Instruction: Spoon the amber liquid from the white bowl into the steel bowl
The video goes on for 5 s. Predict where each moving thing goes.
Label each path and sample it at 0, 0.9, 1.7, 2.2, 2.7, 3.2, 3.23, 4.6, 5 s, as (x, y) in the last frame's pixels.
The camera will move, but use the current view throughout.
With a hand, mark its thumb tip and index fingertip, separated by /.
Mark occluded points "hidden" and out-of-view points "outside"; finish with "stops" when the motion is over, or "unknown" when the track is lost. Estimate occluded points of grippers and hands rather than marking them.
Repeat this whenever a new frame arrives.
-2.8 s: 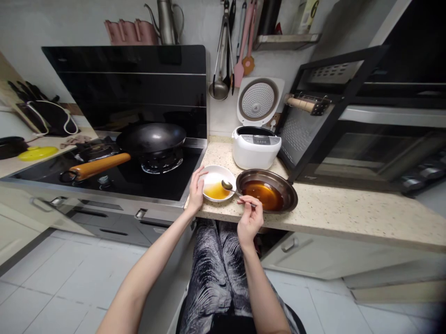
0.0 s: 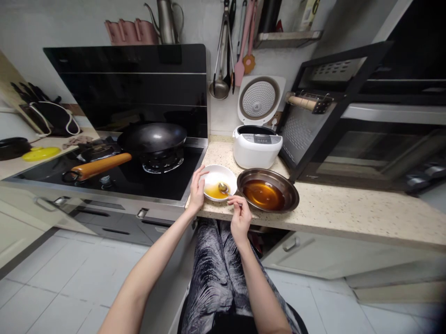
metal spoon: (230, 195) (250, 193) (253, 194) (252, 192) (229, 196) (229, 196) (229, 196) (250, 193) (256, 194)
right hand: (237, 202)/(230, 204) (258, 202)/(250, 203) (253, 205)/(245, 202) (255, 207)/(249, 203) (233, 205)/(227, 203) (233, 203)/(228, 203) (233, 203)/(228, 203) (260, 203)/(252, 203) (256, 203)/(252, 202)

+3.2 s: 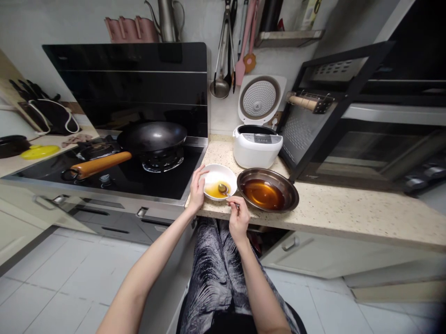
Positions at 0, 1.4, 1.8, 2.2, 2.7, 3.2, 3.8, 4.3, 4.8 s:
metal spoon: (229, 196) (250, 193) (256, 194) (250, 193) (252, 195) (231, 196) (229, 197) (224, 197) (234, 194)
right hand: (233, 203)/(228, 202) (260, 202)/(252, 202) (256, 203)/(252, 202) (250, 207)/(240, 202) (256, 208)/(250, 205) (236, 203)/(230, 202) (237, 202)/(231, 203) (236, 201)/(230, 202) (247, 200)/(241, 202)

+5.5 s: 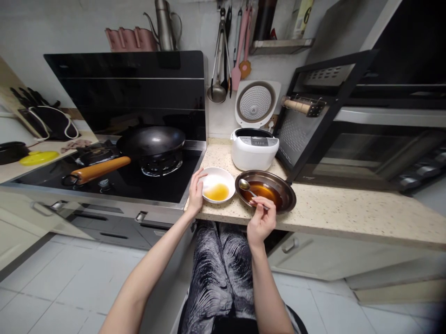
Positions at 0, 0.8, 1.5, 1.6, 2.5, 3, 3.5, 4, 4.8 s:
metal spoon: (254, 195) (247, 194) (228, 198) (228, 199) (225, 198) (239, 194) (255, 195) (250, 194) (231, 196)
right hand: (261, 204)/(256, 203) (247, 208)/(237, 204) (234, 206)/(227, 205) (234, 206)/(227, 204) (239, 202)/(234, 204) (253, 201)/(248, 202) (266, 203)/(260, 201) (251, 208)/(240, 204) (238, 205)/(232, 205)

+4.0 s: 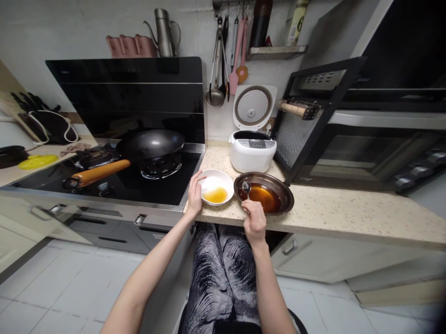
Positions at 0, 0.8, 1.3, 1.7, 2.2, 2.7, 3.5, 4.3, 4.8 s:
metal spoon: (248, 196) (229, 197) (228, 200) (226, 201) (223, 200) (234, 196) (253, 195) (252, 195) (233, 197)
right hand: (249, 210)/(239, 206) (237, 207)/(230, 206) (235, 206)/(228, 204) (236, 205)/(230, 206) (236, 204)/(230, 205) (245, 204)/(239, 204) (257, 206)/(251, 204) (255, 210)/(248, 204) (240, 208)/(233, 205)

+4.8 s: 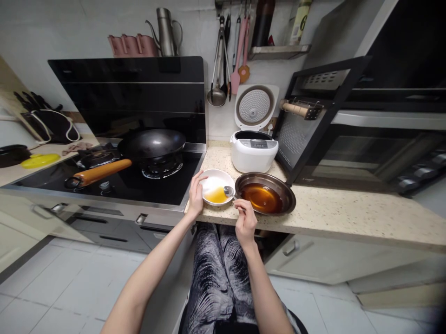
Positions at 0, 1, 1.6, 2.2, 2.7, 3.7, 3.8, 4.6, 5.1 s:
metal spoon: (235, 198) (223, 201) (235, 197) (247, 195) (256, 197) (248, 199) (238, 196) (227, 200) (225, 199)
right hand: (242, 208)/(234, 205) (237, 204)/(231, 205) (248, 203)/(241, 203) (260, 203)/(254, 201) (260, 206)/(256, 202) (256, 212)/(250, 210) (246, 211)/(239, 209) (239, 204)/(233, 205) (239, 204)/(234, 204)

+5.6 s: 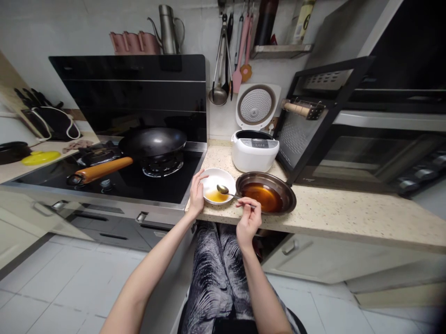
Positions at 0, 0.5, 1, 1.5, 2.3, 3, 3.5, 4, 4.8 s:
metal spoon: (234, 196) (249, 196) (256, 196) (251, 196) (229, 197) (226, 199) (228, 198) (240, 197) (254, 196)
right hand: (249, 204)/(243, 203) (263, 205)/(258, 203) (261, 206)/(256, 202) (253, 210)/(243, 203) (235, 209)/(227, 205) (239, 203)/(234, 204) (242, 202)/(237, 203) (255, 204)/(249, 203) (255, 208)/(251, 204)

